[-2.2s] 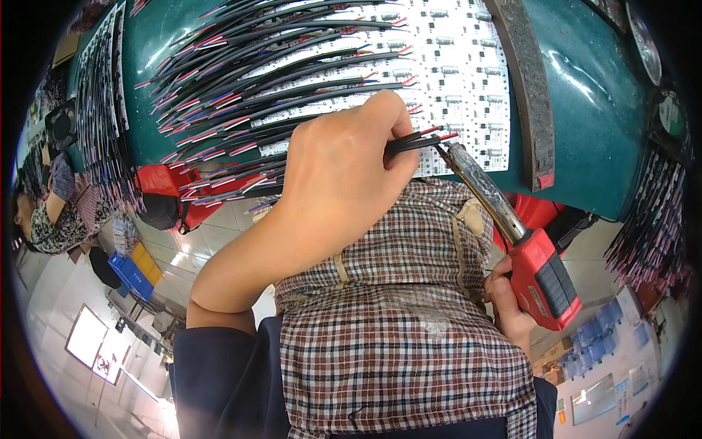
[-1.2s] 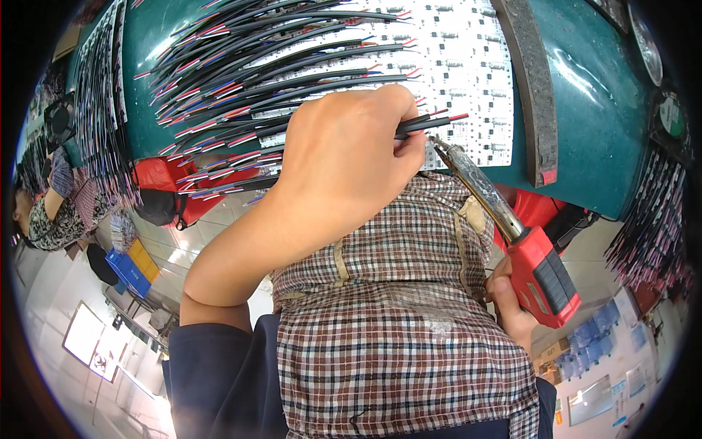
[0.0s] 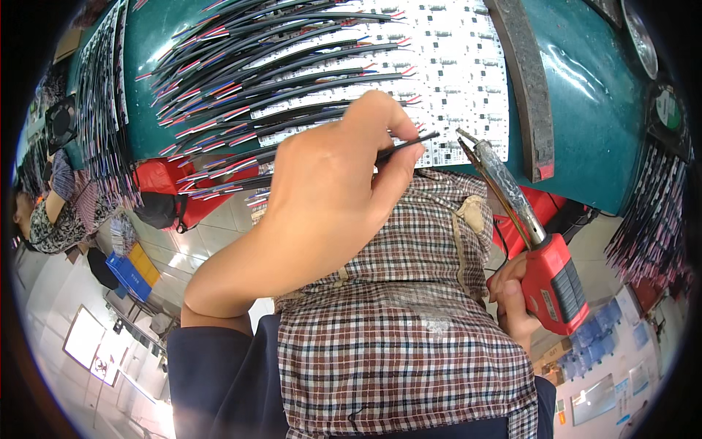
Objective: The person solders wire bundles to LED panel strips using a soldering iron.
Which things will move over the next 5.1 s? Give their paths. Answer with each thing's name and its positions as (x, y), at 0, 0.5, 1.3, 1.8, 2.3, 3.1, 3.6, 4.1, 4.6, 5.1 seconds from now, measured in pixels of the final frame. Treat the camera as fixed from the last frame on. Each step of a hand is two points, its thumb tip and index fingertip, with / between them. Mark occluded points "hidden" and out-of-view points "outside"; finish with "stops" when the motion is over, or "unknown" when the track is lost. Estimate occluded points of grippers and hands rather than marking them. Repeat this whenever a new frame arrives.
red soldering gun: (546, 267) (532, 270) (533, 269) (528, 268) (530, 269) (526, 274) (522, 269) (544, 277) (603, 259) (622, 252)
black cable with red-tipped leads: (393, 149) (398, 157) (400, 153) (402, 148) (403, 149) (404, 147) (403, 145) (411, 146) outside outside
left hand: (406, 144)/(396, 141) (412, 163)/(391, 156) (409, 157)/(391, 153) (407, 160)/(391, 153) (408, 158)/(391, 154) (406, 157)/(391, 153) (402, 160)/(390, 154) (404, 160)/(393, 155) outside outside
right hand: (504, 282)/(509, 280) (488, 288)/(499, 269) (484, 287)/(492, 276) (482, 289)/(489, 276) (483, 289)/(490, 274) (482, 295)/(492, 277) (478, 296)/(487, 278) (495, 289)/(498, 282) (564, 264)/(563, 261) (584, 256)/(585, 247)

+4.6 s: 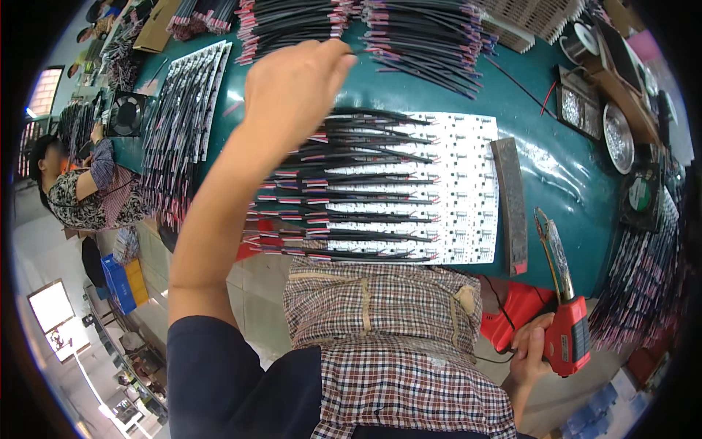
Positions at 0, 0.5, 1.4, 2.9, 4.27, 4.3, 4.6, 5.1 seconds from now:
red soldering gun: (567, 320) (581, 312) (599, 298) (539, 257) (543, 256) (542, 255) (554, 262) (543, 265)
black cable with red-tipped leads: (351, 53) (290, 74) stops
bundle of black cables with blue and brown leads: hidden (432, 53) (382, 8) (431, 144) (438, 148) (439, 148) (438, 146) (436, 141)
left hand: (347, 64)/(340, 58) (418, 80)/(432, 62) (400, 18)/(398, 7) (433, 151)/(422, 137) (429, 156)/(423, 138) (429, 157)/(424, 139) unknown
right hand: (534, 328)/(534, 327) (548, 318)/(550, 313) (561, 311)/(566, 299) (501, 286)/(508, 271) (502, 281)/(507, 283) (502, 280)/(507, 283) (507, 285)/(515, 278) (499, 287)/(508, 287)

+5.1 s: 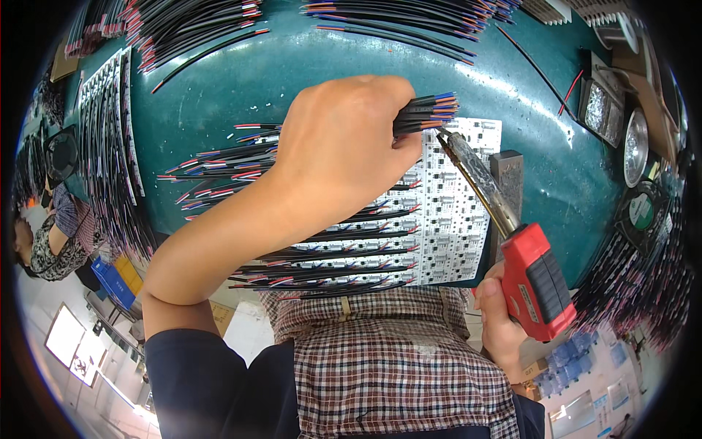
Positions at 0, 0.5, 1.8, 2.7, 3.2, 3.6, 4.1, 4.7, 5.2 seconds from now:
red soldering gun: (526, 260) (534, 268) (522, 275) (527, 275) (514, 273) (525, 284) (532, 284) (519, 291) (508, 283)
bundle of black cables with blue and brown leads: (409, 116) (411, 120) (407, 151) (410, 151) (405, 144) (410, 145) (408, 128) (403, 181) (402, 175)
left hand: (406, 126)/(392, 112) (404, 130)/(393, 114) (404, 165)/(394, 143) (403, 162)/(393, 142) (409, 156)/(393, 136) (410, 156)/(392, 139) (413, 145)/(400, 121) (403, 182)/(395, 167) (403, 179)/(394, 163)
right hand: (479, 280)/(488, 276) (482, 285)/(490, 276) (476, 293)/(485, 283) (480, 290)/(484, 288) (472, 291)/(476, 287) (478, 296)/(484, 298) (483, 295)/(491, 289) (472, 305)/(482, 292) (460, 303)/(468, 292)

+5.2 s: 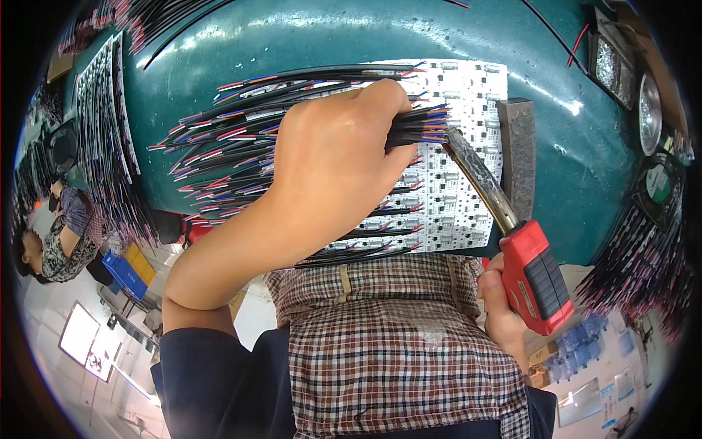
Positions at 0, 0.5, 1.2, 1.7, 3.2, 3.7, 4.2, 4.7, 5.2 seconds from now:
red soldering gun: (526, 257) (532, 263) (523, 265) (523, 260) (517, 267) (513, 263) (518, 270) (514, 269) (524, 274)
bundle of black cables with blue and brown leads: (403, 128) (407, 129) (409, 119) (415, 117) (401, 148) (405, 149) (406, 146) (407, 143) (406, 131)
left hand: (403, 133)/(393, 114) (401, 137)/(395, 114) (409, 133)/(397, 104) (404, 131)/(399, 106) (409, 153)/(392, 139) (408, 152)/(395, 136) (401, 153)/(396, 132) (405, 151)/(395, 130) (405, 148)/(397, 123)

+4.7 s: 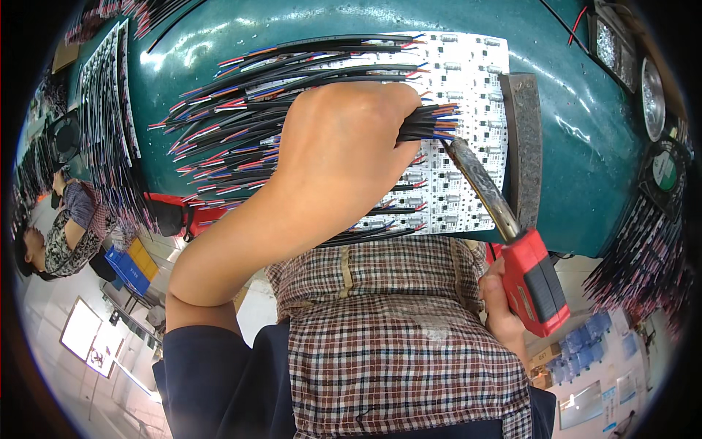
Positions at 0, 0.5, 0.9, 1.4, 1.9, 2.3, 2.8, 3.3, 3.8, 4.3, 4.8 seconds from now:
red soldering gun: (524, 263) (535, 269) (535, 272) (522, 267) (523, 268) (524, 268) (520, 266) (517, 265) (520, 270) (532, 276) (531, 277)
bundle of black cables with blue and brown leads: (414, 125) (413, 112) (395, 106) (401, 147) (407, 150) (402, 139) (413, 142) (426, 145) (428, 143) (429, 139) (404, 94)
left hand: (412, 134)/(401, 112) (411, 131)/(403, 104) (394, 104)/(392, 85) (411, 146)/(393, 138) (409, 145)/(394, 143) (413, 142)/(398, 131) (414, 145)/(402, 133) (413, 149)/(403, 135) (411, 147)/(402, 132) (412, 145)/(403, 129) (402, 92)/(385, 75)

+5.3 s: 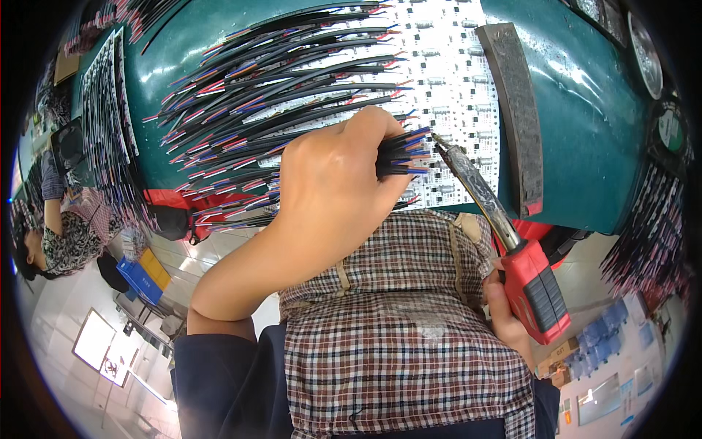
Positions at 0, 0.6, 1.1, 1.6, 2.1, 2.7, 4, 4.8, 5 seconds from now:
bundle of black cables with blue and brown leads: (392, 155) (401, 151) (399, 140) (406, 140) (394, 116) (408, 153) (414, 149) (417, 144) (408, 126)
left hand: (403, 151)/(389, 139) (402, 154)/(390, 136) (402, 143)/(389, 130) (405, 144)/(389, 134) (402, 126)/(386, 115) (420, 162)/(401, 152) (415, 157)/(399, 148) (414, 158)/(402, 142) (392, 137)/(394, 117)

